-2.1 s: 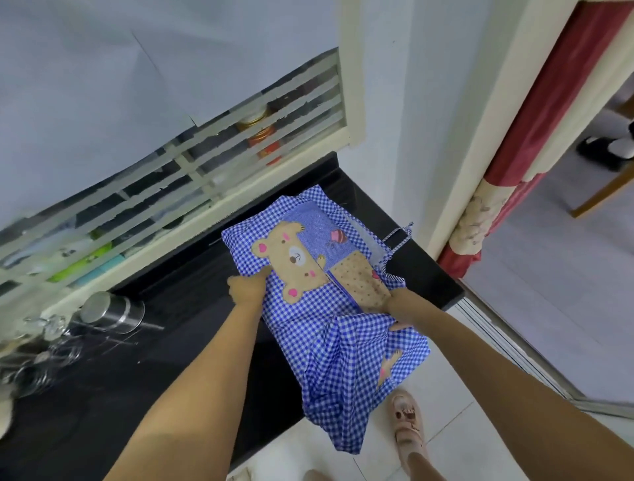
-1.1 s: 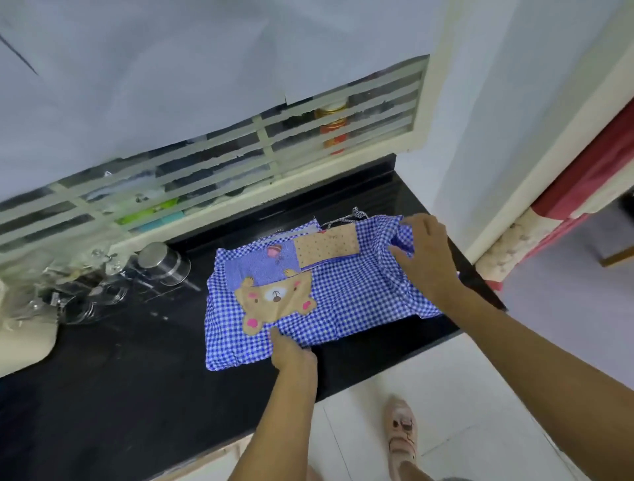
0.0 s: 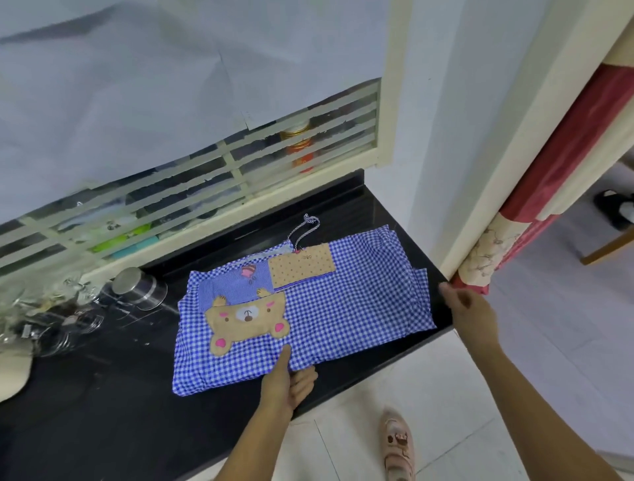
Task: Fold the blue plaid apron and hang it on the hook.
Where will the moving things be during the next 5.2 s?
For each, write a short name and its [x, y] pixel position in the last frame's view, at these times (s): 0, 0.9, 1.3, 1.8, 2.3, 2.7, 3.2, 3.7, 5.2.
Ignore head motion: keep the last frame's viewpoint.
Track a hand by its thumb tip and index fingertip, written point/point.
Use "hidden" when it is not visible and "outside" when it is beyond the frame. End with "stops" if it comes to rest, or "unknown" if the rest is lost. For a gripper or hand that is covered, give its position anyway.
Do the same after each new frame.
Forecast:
blue plaid apron with bear patch: [302, 307] [343, 304] [340, 303] [343, 303] [346, 303] [360, 318] [355, 318] [355, 316] [339, 318]
left hand: [293, 348]/[308, 363] [288, 271]/[268, 276] [328, 262]/[309, 252] [312, 262]/[311, 268] [320, 256]/[310, 260] [334, 260]/[319, 258] [301, 279]/[288, 289] [303, 286]/[296, 271] [258, 395]/[269, 354]
right hand: [441, 286]/[443, 300] [414, 269]/[428, 276] [417, 277]/[423, 273] [417, 258]/[421, 269] [444, 256]/[443, 274] [360, 292]/[360, 270] [359, 285]/[363, 261] [354, 288]/[360, 259] [451, 307]/[436, 305]

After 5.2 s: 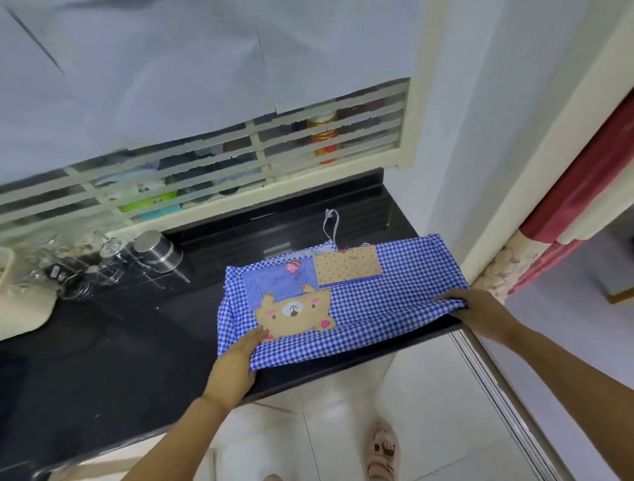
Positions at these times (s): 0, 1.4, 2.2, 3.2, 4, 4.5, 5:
blue plaid apron with bear patch: [337, 303] [317, 289] [324, 256] [322, 261] [322, 270] [312, 263] [268, 281]
left hand: [249, 363]/[265, 327] [220, 280]/[218, 283] [209, 292]/[206, 319] [269, 328]/[265, 313] [326, 281]/[305, 270] [331, 293]/[317, 271] [188, 272]/[224, 280]
right hand: [451, 308]/[436, 304] [391, 224]/[403, 224] [265, 302]/[257, 274] [299, 319]/[278, 297] [394, 252]/[423, 238] [367, 213]/[373, 210] [203, 268]/[207, 272]

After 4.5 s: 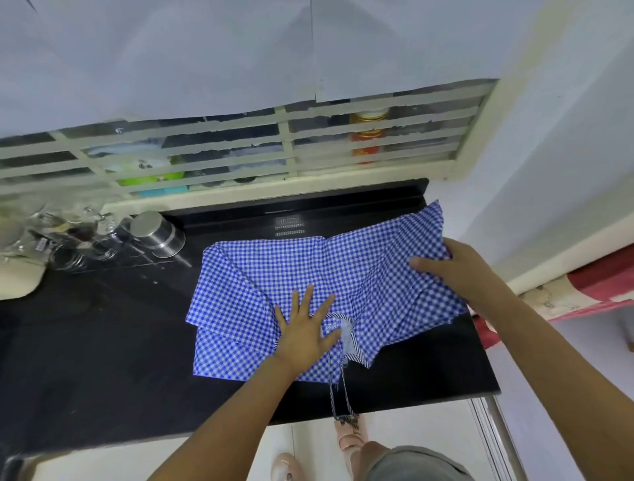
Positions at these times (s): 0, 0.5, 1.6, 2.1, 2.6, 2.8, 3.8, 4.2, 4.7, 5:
blue plaid apron with bear patch: [327, 293] [273, 309] [279, 293] [277, 303] [279, 307] [272, 303] [264, 304] [269, 289] [260, 283] [245, 253]
left hand: [342, 328]/[330, 294] [184, 280]/[224, 292] [268, 295]/[233, 254] [277, 363]/[282, 338] [235, 330]/[246, 331] [229, 308]/[244, 311] [99, 355]/[90, 341] [284, 299]/[261, 276] [253, 267]/[257, 270] [236, 248]/[235, 231]
right hand: [405, 258]/[412, 248] [200, 290]/[205, 292] [337, 343]/[310, 311] [295, 354]/[292, 347] [311, 257]/[300, 283] [310, 293]/[304, 292] [300, 262]/[314, 277] [304, 261]/[309, 275] [282, 269]/[281, 251] [294, 269]/[278, 276]

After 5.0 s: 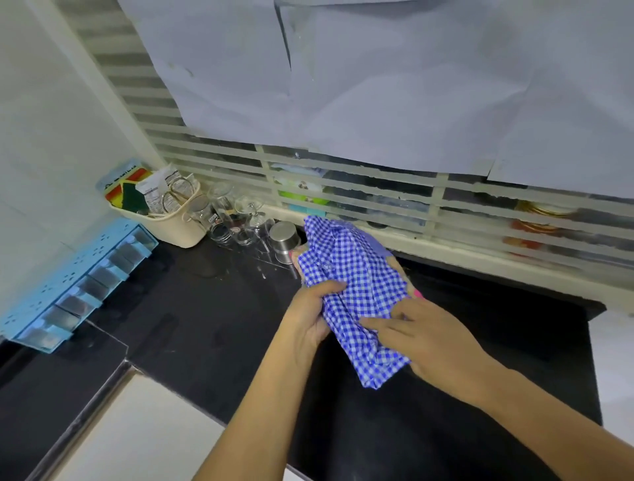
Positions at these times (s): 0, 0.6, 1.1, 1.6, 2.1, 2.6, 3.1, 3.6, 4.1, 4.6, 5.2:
blue plaid apron with bear patch: [355, 298] [365, 343] [364, 348] [352, 342] [346, 341] [348, 339] [346, 329] [339, 316] [337, 336] [322, 313] [305, 337]
left hand: [348, 288]/[353, 272] [374, 428]/[381, 363] [379, 407]/[376, 368] [375, 388]/[374, 375] [343, 352]/[343, 355] [340, 342]/[337, 344] [332, 330]/[323, 343] [323, 309]/[289, 329] [325, 315]/[322, 325] [319, 282]/[334, 280] [306, 322]/[314, 293]
right hand: [396, 338]/[377, 337] [404, 410]/[379, 407] [396, 425]/[383, 369] [382, 384]/[374, 373] [371, 336]/[380, 350] [383, 389]/[366, 343] [370, 339]/[377, 336] [355, 298]/[368, 285] [335, 329]/[336, 316] [320, 309]/[329, 265] [328, 308]/[313, 313]

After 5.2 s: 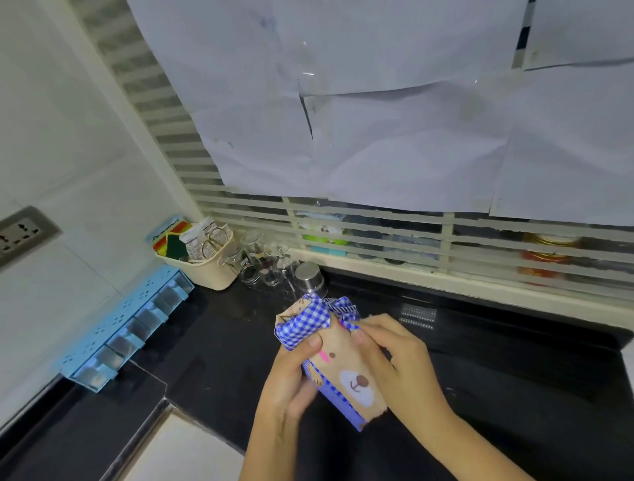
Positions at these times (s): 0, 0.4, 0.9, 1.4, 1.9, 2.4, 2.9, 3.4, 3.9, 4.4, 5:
blue plaid apron with bear patch: [334, 359] [339, 386] [335, 392] [354, 348] [328, 346] [325, 335] [353, 318] [404, 372] [370, 341] [356, 328] [391, 295]
left hand: [334, 343]/[340, 321] [340, 356]/[348, 337] [356, 358]/[358, 337] [381, 377]/[372, 361] [333, 360]/[336, 372] [333, 353]/[340, 355] [368, 341]/[356, 308] [384, 394]/[394, 385] [374, 356]/[369, 361] [374, 339]/[377, 335] [402, 309]/[373, 274]
right hand: [353, 332]/[340, 337] [361, 349]/[358, 366] [345, 380]/[339, 354] [362, 307]/[358, 318] [416, 285]/[415, 296] [413, 290]/[391, 268] [408, 315]/[391, 290] [421, 395]/[380, 315] [368, 355]/[365, 375] [415, 327]/[396, 343] [482, 293]/[473, 262]

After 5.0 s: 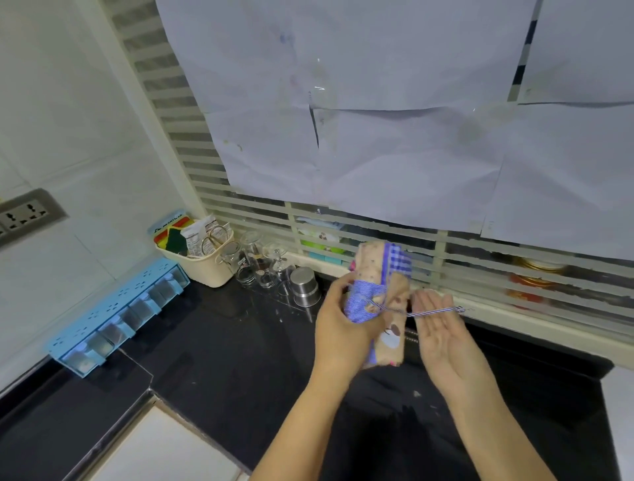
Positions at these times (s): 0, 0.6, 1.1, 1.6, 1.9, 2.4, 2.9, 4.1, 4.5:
blue plaid apron with bear patch: [379, 303] [406, 339] [388, 367] [419, 345] [424, 338] [420, 338] [391, 347] [381, 337] [324, 264]
left hand: [389, 316]/[364, 281] [374, 351]/[402, 348] [367, 354]/[388, 351] [428, 320]/[416, 308] [418, 321]/[408, 323] [391, 338]/[388, 346] [346, 356]/[345, 359] [388, 371]/[386, 342] [336, 288]/[315, 271]
right hand: [466, 308]/[459, 277] [411, 350]/[404, 328] [406, 335]/[409, 342] [414, 340]/[416, 343] [403, 348]/[415, 344] [382, 360]/[397, 346] [367, 365]/[378, 359] [382, 286]/[402, 286] [337, 294]/[322, 287]

